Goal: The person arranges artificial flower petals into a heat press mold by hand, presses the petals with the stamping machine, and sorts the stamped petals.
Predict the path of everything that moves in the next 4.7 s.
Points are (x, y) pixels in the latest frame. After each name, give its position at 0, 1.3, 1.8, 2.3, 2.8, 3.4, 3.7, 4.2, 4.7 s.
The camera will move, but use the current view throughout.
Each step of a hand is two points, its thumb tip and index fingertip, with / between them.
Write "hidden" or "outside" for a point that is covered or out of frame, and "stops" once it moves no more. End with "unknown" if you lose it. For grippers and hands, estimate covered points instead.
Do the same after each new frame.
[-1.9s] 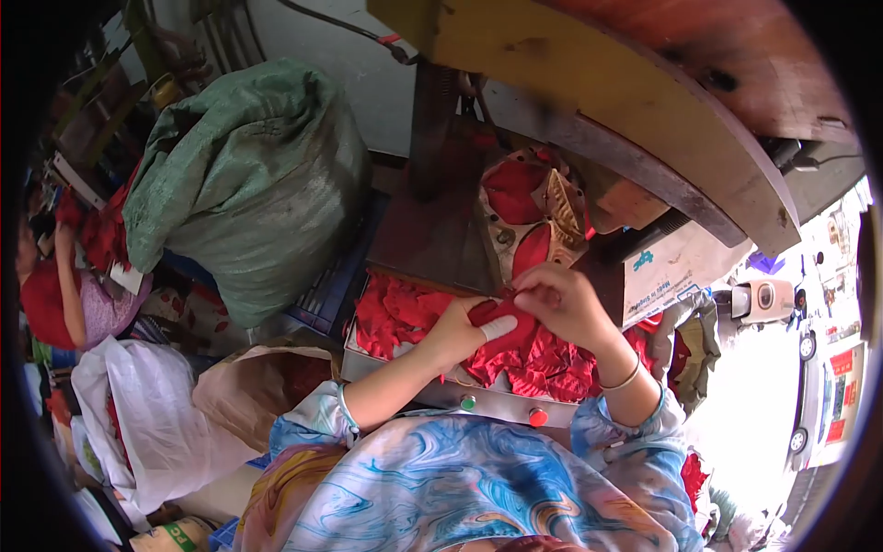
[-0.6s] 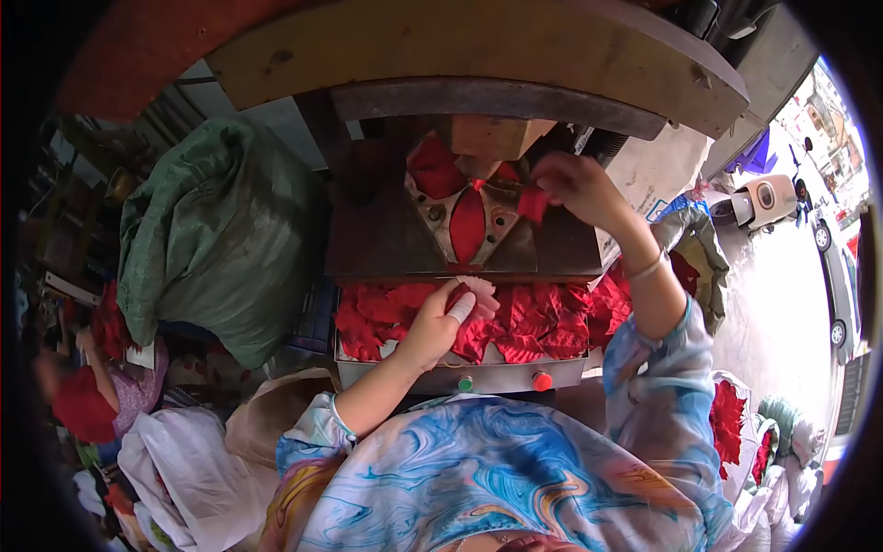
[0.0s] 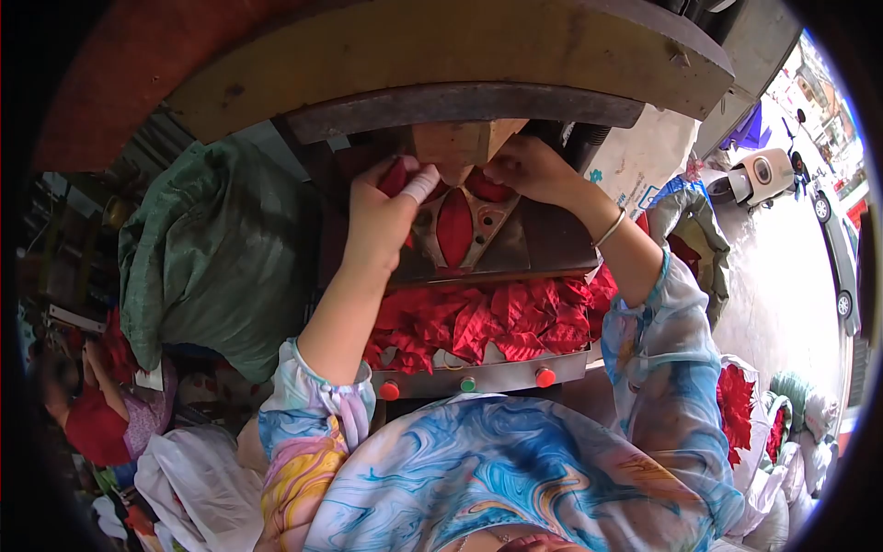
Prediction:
small stack of red fabric petals: (395, 178) (405, 367) (406, 367) (435, 354) (421, 339) (329, 373) (315, 420) (384, 360) (454, 323)
red poinsettia petal cluster: hidden (507, 350) (510, 352) (500, 342) (520, 395) (652, 299) (618, 301) (614, 323) (614, 323)
left hand: (431, 170)/(425, 165) (409, 361)/(410, 339) (410, 359)/(408, 338) (461, 343)/(467, 336) (447, 336)/(451, 336) (345, 370)/(348, 376) (324, 423)/(310, 411) (400, 353)/(393, 344) (469, 315)/(461, 312)
right hand: (490, 177)/(476, 162) (520, 356)/(525, 352) (521, 355)/(524, 351) (482, 360)/(484, 361) (553, 286)/(540, 279) (653, 286)/(658, 276) (629, 286)/(642, 271) (472, 308)/(490, 300) (477, 303)/(481, 303)

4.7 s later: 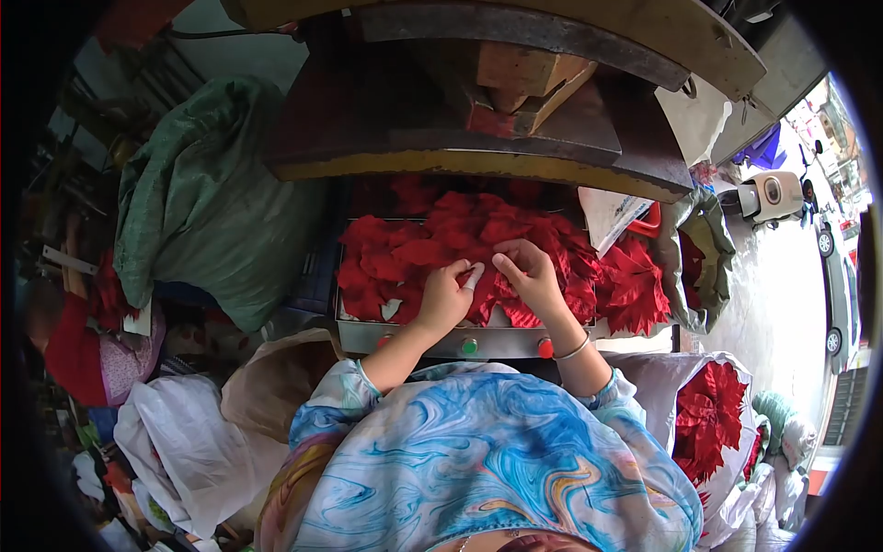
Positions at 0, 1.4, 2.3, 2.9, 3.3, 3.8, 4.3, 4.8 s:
small stack of red fabric petals: (465, 279) (460, 125) (445, 226) (445, 237) (435, 242) (441, 252) (458, 248) (477, 259)
red fabric petal: hidden (483, 151) (480, 178) stops
red fabric petal: hidden (533, 218) (491, 164) (460, 130) (450, 109) stops
red fabric petal: hidden hidden hidden hidden hidden hidden (466, 229) (518, 123)
left hand: (482, 272)/(473, 268) (479, 128)/(464, 113) (457, 216)/(472, 205) (460, 234)/(466, 212) (452, 235)/(463, 231) (451, 248)/(461, 223) (476, 243)/(481, 235) (495, 258)/(506, 252)
right hand: (493, 258)/(496, 260) (566, 231)/(564, 222) (497, 69)/(500, 62) (470, 113)/(477, 110) (447, 110)/(459, 88) (475, 120)/(486, 119) (470, 226)/(474, 217) (510, 92)/(506, 61)

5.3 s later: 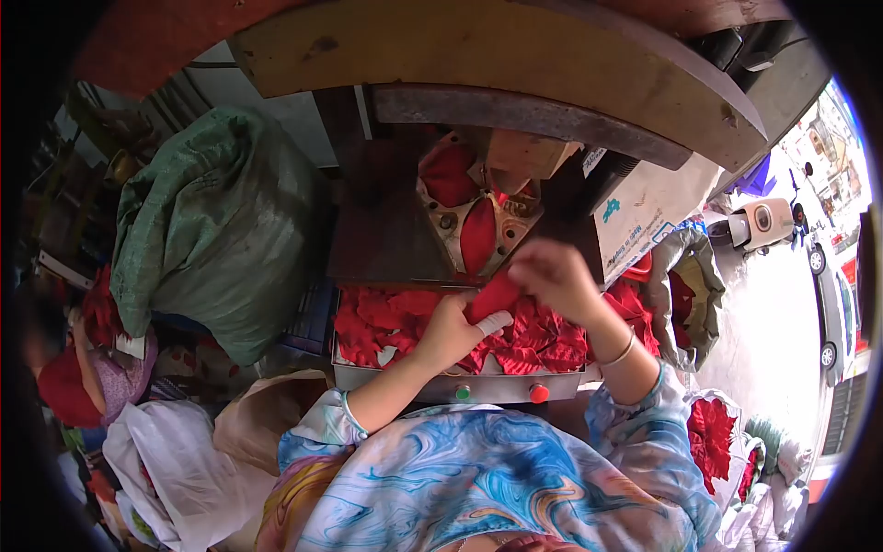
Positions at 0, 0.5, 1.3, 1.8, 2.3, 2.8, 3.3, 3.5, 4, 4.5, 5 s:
small stack of red fabric petals: (483, 309) (453, 219) (419, 254) (407, 374) (408, 373) (385, 365) (400, 331) (429, 348) (426, 372) (436, 372) (306, 397)
red fabric petal: (499, 291) (525, 205) (517, 201) (517, 201) hidden hidden hidden hidden hidden hidden hidden
red poinsettia petal cluster: hidden hidden (468, 194) (490, 360) (499, 358) (523, 352) (507, 395) (561, 349) (484, 383) (463, 389) (639, 326)
left hand: (499, 314)/(503, 302) (490, 211)/(492, 200) (445, 242)/(436, 235) (411, 372)/(418, 353) (411, 369)/(416, 351) (393, 353)/(401, 349) (424, 320)/(435, 323) (456, 343)/(462, 342) (454, 370)/(459, 376) (464, 370)/(466, 367) (321, 394)/(319, 399)
right hand: (513, 273)/(512, 264) (521, 193)/(516, 188) (522, 131)/(516, 125) (520, 368)/(524, 367) (515, 367)/(519, 365) (532, 351)/(527, 353) (498, 376)/(491, 386) (586, 312)/(572, 308) (502, 350)/(485, 349) (470, 372)/(456, 350) (670, 313)/(673, 308)

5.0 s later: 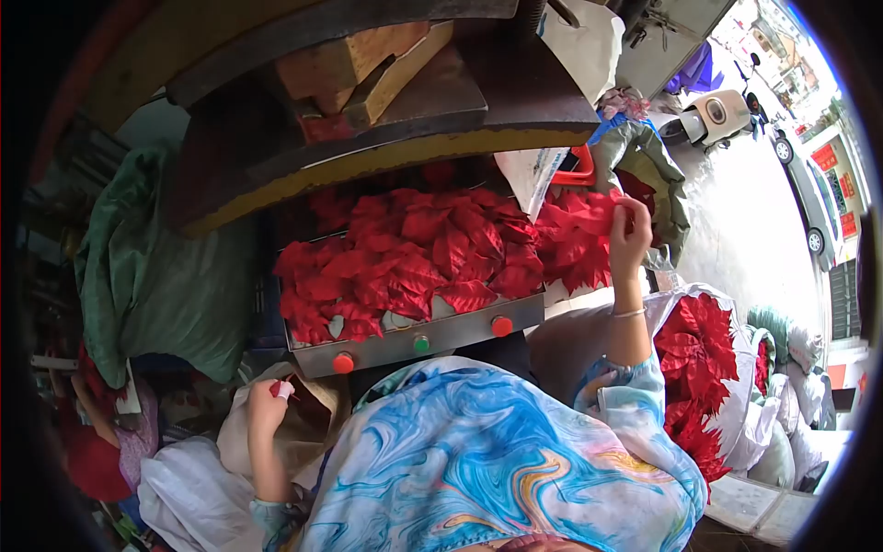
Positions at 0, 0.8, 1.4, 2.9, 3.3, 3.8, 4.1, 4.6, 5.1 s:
small stack of red fabric petals: (276, 391) (316, 362) (359, 332) (365, 288) (384, 280) (383, 268) (360, 254) (356, 248) (352, 242)
red fabric petal: hidden hidden hidden (399, 284) (407, 280) (405, 273) (380, 259) (362, 168) (366, 172)
left hand: (288, 384)/(289, 389) (414, 348)/(401, 306) (371, 322)/(373, 314) (378, 280)/(372, 275) (399, 271)/(383, 267) (398, 267)/(390, 262) (380, 248)/(366, 238) (372, 175)/(338, 146) (368, 183)/(330, 147)
right hand: (619, 208)/(621, 201) (485, 298)/(494, 293) (402, 265)/(399, 256) (409, 258)/(424, 264) (406, 254)/(412, 251) (430, 268)/(423, 254) (428, 267)/(412, 255) (458, 241)/(452, 234) (418, 96)/(417, 87)

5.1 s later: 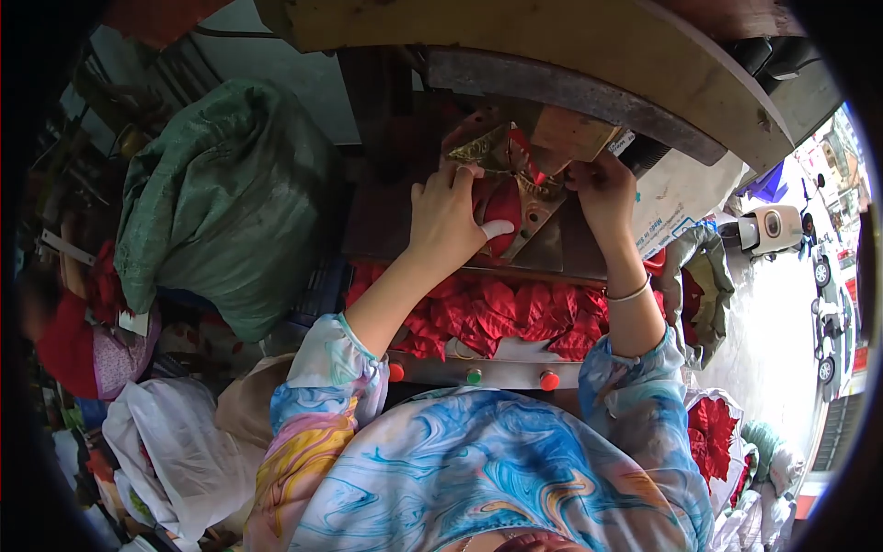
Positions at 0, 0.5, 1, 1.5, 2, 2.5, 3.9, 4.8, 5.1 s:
small stack of red fabric petals: (468, 271) (468, 264) (457, 259) (457, 260) (456, 273) (455, 272) (448, 267) (479, 285) (477, 281)
red fabric petal: hidden hidden (578, 162) (577, 162) (468, 152) (469, 141) (472, 160) stops
left hand: (500, 222)/(479, 174) (476, 264)/(494, 254) (478, 256)/(484, 248) (481, 258)/(483, 256) (477, 271)/(481, 245) (473, 267)/(483, 263) (469, 262)/(477, 259) (501, 280)/(507, 275) (502, 274)/(503, 270)
right hand: (572, 161)/(572, 151) (524, 104)/(521, 88) (551, 117)/(544, 101) (538, 129)/(529, 113) (502, 138)/(509, 145) (485, 128)/(492, 116) (481, 171)/(483, 163) (533, 152)/(530, 126) (550, 170)/(555, 150)

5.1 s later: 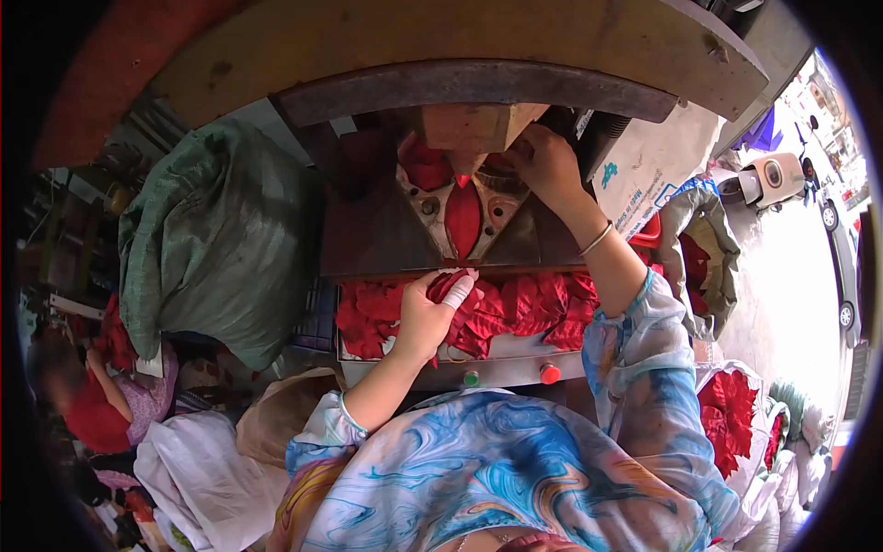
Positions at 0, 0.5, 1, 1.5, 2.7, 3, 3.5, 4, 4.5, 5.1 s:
small stack of red fabric petals: (446, 287) (451, 284) (438, 288) (416, 215) (403, 368) (402, 364) (406, 360) (409, 373) (400, 334) (404, 387)
red fabric petal: hidden hidden (536, 185) (503, 179) (501, 179) (501, 179) hidden hidden hidden hidden
red poinsettia petal cluster: hidden hidden hidden hidden (462, 322) (500, 337) (491, 342) (494, 335) (512, 380) (546, 394)
left hand: (469, 277)/(472, 272) (475, 277)/(476, 273) (469, 281)/(474, 269) (454, 210)/(463, 183) (425, 368)/(424, 349) (403, 358)/(407, 337) (409, 355)/(409, 336) (428, 361)/(429, 348) (424, 327)/(432, 331) (419, 391)/(421, 386)
right hand: (510, 159)/(512, 137) (493, 214)/(499, 206) (529, 162)/(522, 158) (493, 167)/(483, 162) (511, 353)/(517, 349) (523, 357)/(527, 353) (518, 354)/(522, 352) (512, 350)/(514, 349) (517, 367)/(504, 362) (537, 365)/(528, 354)

